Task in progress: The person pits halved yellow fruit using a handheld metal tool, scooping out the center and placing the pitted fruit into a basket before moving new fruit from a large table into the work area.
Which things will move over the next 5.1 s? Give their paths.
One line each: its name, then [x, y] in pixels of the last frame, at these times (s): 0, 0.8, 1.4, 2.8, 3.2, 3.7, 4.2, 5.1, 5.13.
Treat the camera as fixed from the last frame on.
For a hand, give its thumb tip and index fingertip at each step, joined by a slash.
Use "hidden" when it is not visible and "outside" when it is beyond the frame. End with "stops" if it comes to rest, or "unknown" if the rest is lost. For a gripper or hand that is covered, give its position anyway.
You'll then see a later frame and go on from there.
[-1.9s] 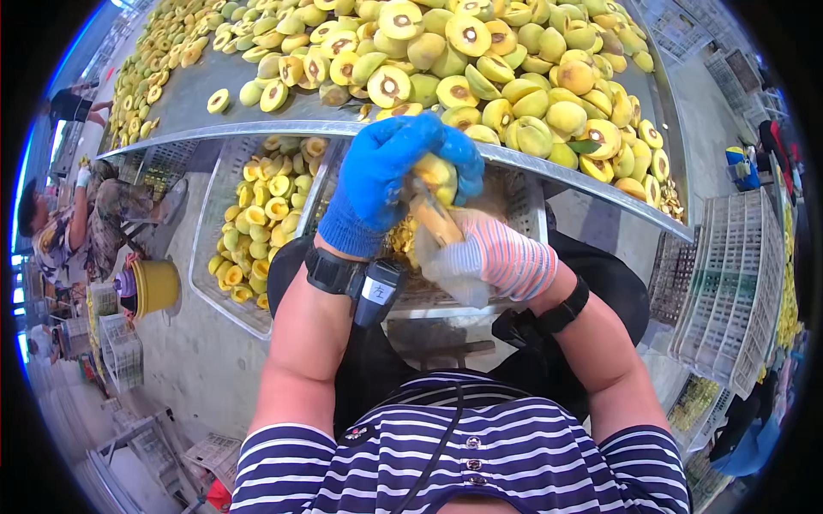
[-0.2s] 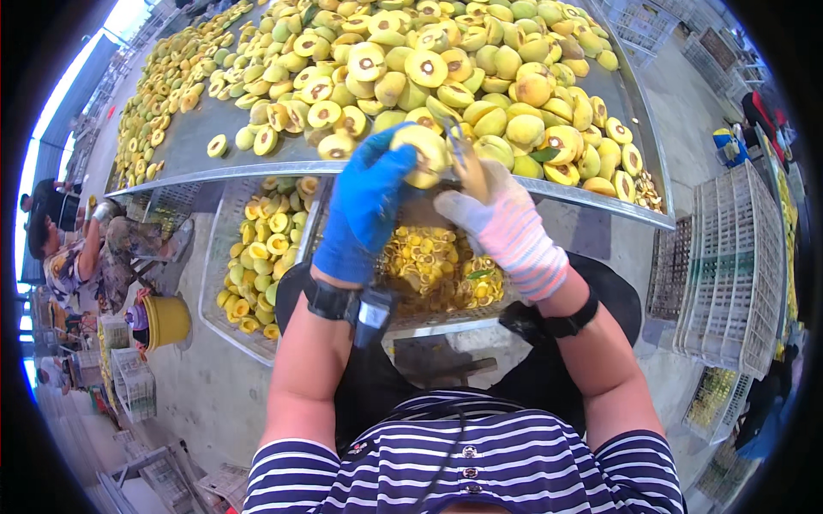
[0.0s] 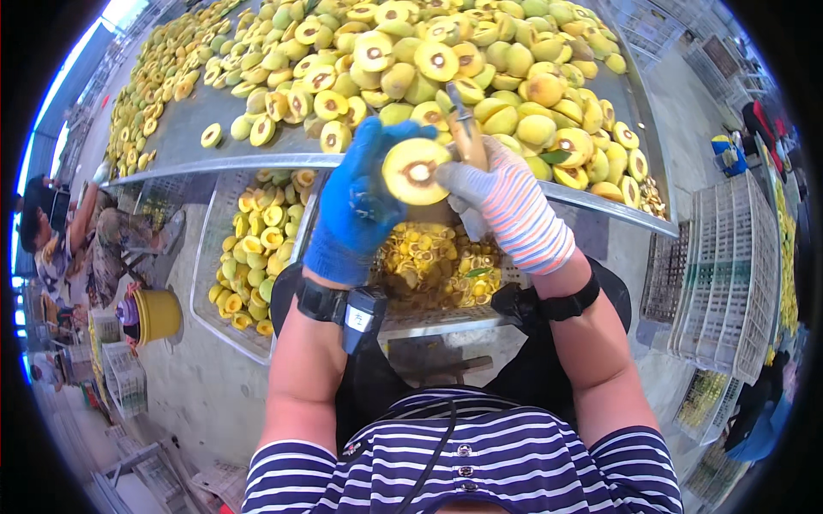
wooden-handled metal pitting tool: [464, 132] [393, 196] [397, 204] [449, 240] [463, 220] [439, 184] [399, 186] [393, 224] [392, 225]
yellow peach half: [417, 171] [353, 176] [361, 178] [331, 206] hidden hidden hidden hidden hidden
yellow peach half: [331, 105] [331, 105] [331, 105] [331, 105] [331, 105] [339, 116] [355, 159] [379, 187] [379, 188]
left hand: [403, 163]/[400, 119] [365, 162]/[353, 132] [361, 161]/[367, 125] [279, 176]/[331, 155] [222, 200]/[202, 196] [343, 122]/[329, 120] [385, 160]/[361, 115] [374, 136]/[410, 153] [373, 138]/[411, 154]
right hand: [441, 166]/[446, 161] [385, 226]/[403, 209] [388, 246]/[392, 239] [455, 278]/[466, 262] [461, 257]/[478, 234] [421, 225]/[441, 204] [381, 213]/[406, 203] [382, 254]/[390, 238] [384, 259]/[389, 246]

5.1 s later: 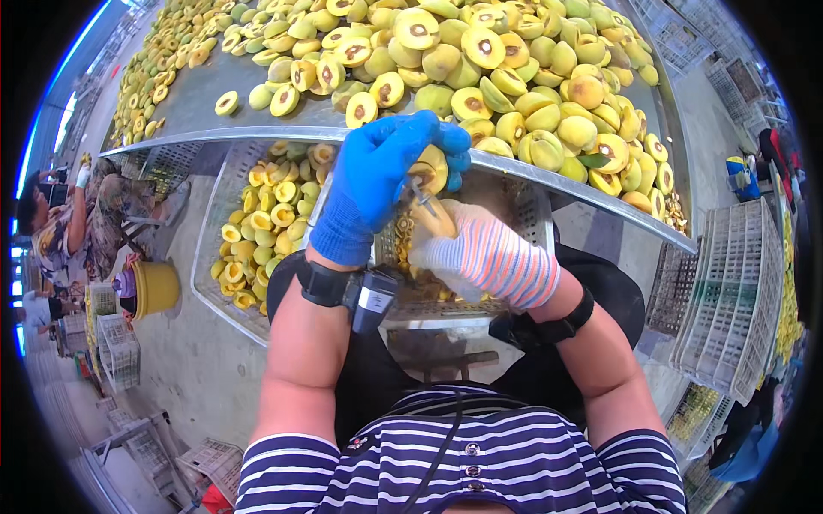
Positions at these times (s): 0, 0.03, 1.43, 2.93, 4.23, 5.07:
wooden-handled metal pitting tool: [430, 211] [429, 212] [421, 189] [494, 237] [431, 192] [490, 249]
yellow peach half: [361, 111] [361, 111] [388, 165] hidden hidden hidden
yellow peach half: [430, 125] [430, 125] [430, 125] [430, 125] [413, 163] hidden
left hand: [422, 113]/[453, 137] [420, 115]/[455, 138] [353, 124]/[403, 110] [358, 118]/[339, 108] [376, 125]/[417, 115] [323, 127]/[321, 126]
right hand: [416, 242]/[423, 226] [419, 248]/[422, 234] [409, 220]/[429, 201] [507, 256]/[517, 239] [426, 218]/[441, 201] [516, 264]/[517, 252]

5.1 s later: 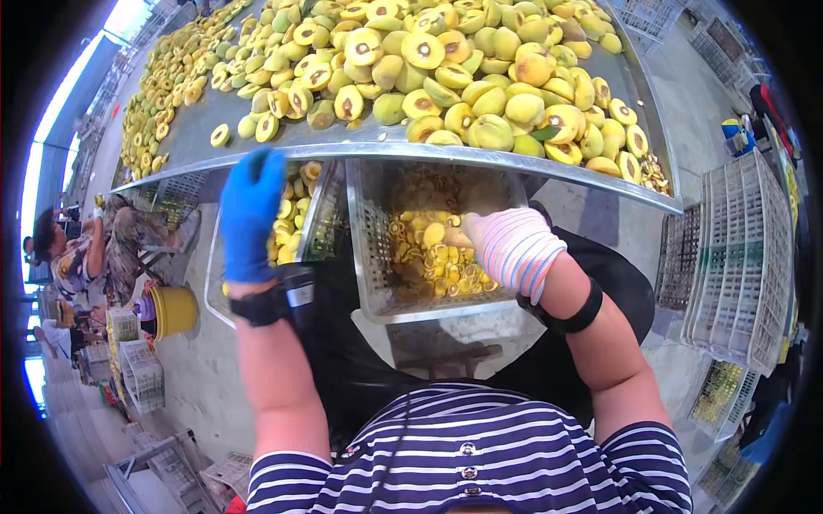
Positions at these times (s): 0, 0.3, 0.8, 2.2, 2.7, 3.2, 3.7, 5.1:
wooden-handled metal pitting tool: [457, 236] [464, 226] [422, 177] [403, 202] [413, 212] [423, 244] [481, 183] [416, 166]
yellow peach half: [424, 128] [417, 110] [381, 151] [383, 168] [397, 176] [370, 195] hidden hidden
yellow peach half: [444, 139] [444, 139] [444, 139] [444, 139] [444, 139] [444, 139] [444, 139] [379, 142]
left hand: [288, 147]/[291, 147] [421, 119]/[403, 109] [388, 138]/[396, 109] [375, 118]/[409, 138] [385, 119]/[428, 157] [349, 138]/[401, 168] [361, 79]/[378, 96] [362, 118]/[403, 109]
right hand: [483, 247]/[485, 236] [500, 229]/[499, 222] [423, 206]/[441, 185] [390, 242]/[391, 239] [405, 257]/[401, 252] [426, 298]/[422, 293] [468, 226]/[475, 211] [402, 199]/[423, 184]

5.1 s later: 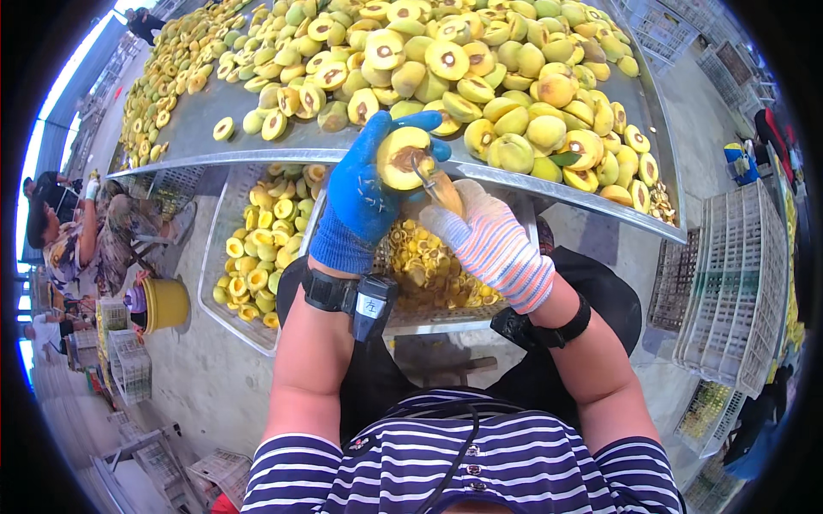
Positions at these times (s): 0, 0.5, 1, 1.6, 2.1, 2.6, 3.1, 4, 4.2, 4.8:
wooden-handled metal pitting tool: [437, 184] [416, 199] [419, 215] [435, 204] [417, 222] [441, 237] [476, 236] [487, 173] [470, 187] [472, 155]
yellow peach half: [404, 158] [384, 186] [400, 196] [422, 174] [411, 186] [422, 181] [264, 219] hidden hidden hidden
yellow peach half: [363, 107] [363, 107] [363, 107] [363, 107] [363, 107] [363, 107] [363, 107] [397, 125] [379, 137] [434, 191]
left hand: [387, 129]/[428, 123] [374, 161]/[393, 137] [398, 162]/[416, 150] [409, 139]/[429, 155] [389, 125]/[434, 159] [387, 132]/[441, 151] [250, 192]/[266, 173] [381, 143]/[391, 103] [381, 156]/[393, 114] [410, 196]/[440, 143]
right hand: [422, 219]/[441, 202] [412, 225]/[439, 209] [417, 237]/[447, 220] [415, 239]/[430, 240] [401, 253]/[402, 256] [433, 279]/[435, 277] [490, 256]/[498, 243] [467, 206]/[485, 202] [462, 212]/[483, 200] [454, 179]/[454, 165]

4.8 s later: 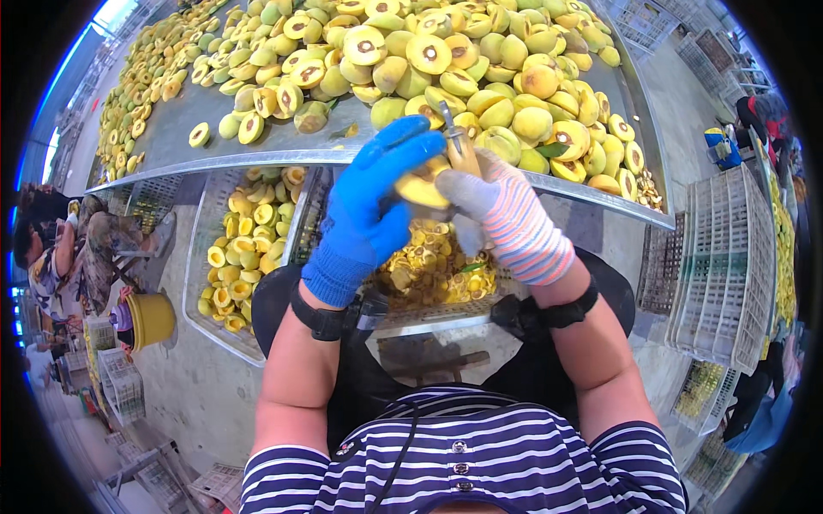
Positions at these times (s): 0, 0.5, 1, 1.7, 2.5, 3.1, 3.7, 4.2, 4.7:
wooden-handled metal pitting tool: [460, 149] [418, 189] [401, 215] [405, 226] [472, 218] [436, 230] [449, 230] [451, 219] [453, 205]
yellow peach half: [423, 188] [376, 175] [377, 180] [392, 192] [400, 199] [389, 249] [282, 231] hidden hidden
brownish yellow peach half: [311, 117] [311, 117] [311, 117] [311, 117] [311, 117] [311, 117] [311, 117] [322, 110] [334, 104]
left hand: [398, 195]/[428, 138] [329, 132]/[387, 120] [342, 126]/[394, 141] [379, 131]/[424, 162] [389, 180]/[413, 174] [398, 216]/[418, 216] [264, 214]/[279, 197] [339, 121]/[324, 112] [316, 112]/[320, 80]
right hand: [444, 175]/[441, 160] [405, 220]/[422, 191] [393, 251]/[403, 230] [402, 271]/[399, 273] [472, 242]/[474, 213] [452, 245]/[442, 210] [461, 249]/[470, 229] [457, 240]/[460, 211] [442, 230]/[444, 198]

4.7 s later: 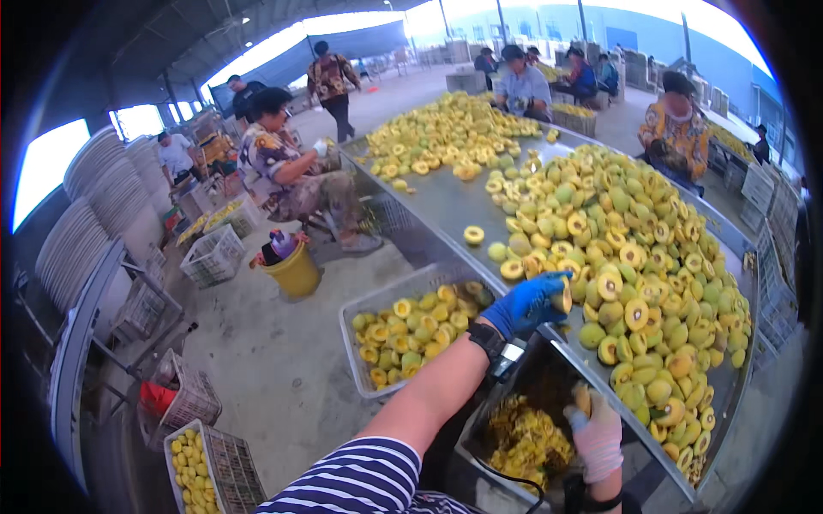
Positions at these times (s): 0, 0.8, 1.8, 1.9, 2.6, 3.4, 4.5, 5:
wooden-handled metal pitting tool: [581, 398] [567, 366] [562, 385] [563, 386] [577, 408] [563, 385] [597, 384] [574, 368]
brownish yellow peach half: [561, 296] [563, 346] [574, 365] [575, 367] [554, 359] [534, 375] hidden hidden
greenish yellow peach half: [592, 335] [592, 335] [592, 335] [592, 335] [592, 335] [592, 335] [576, 312] [577, 349]
left hand: [553, 296]/[563, 276] [567, 313]/[584, 326] [592, 329]/[593, 359] [594, 332]/[594, 361] [559, 357]/[572, 346] [546, 350]/[552, 367] [569, 292]/[582, 297] [575, 333]/[590, 328]
right hand: [566, 408]/[579, 392] [553, 372]/[553, 376] [538, 395]/[538, 399] [536, 395]/[536, 401] [566, 424]/[577, 415] [560, 403]/[575, 395] [583, 398]/[598, 382] [563, 379]/[578, 374]

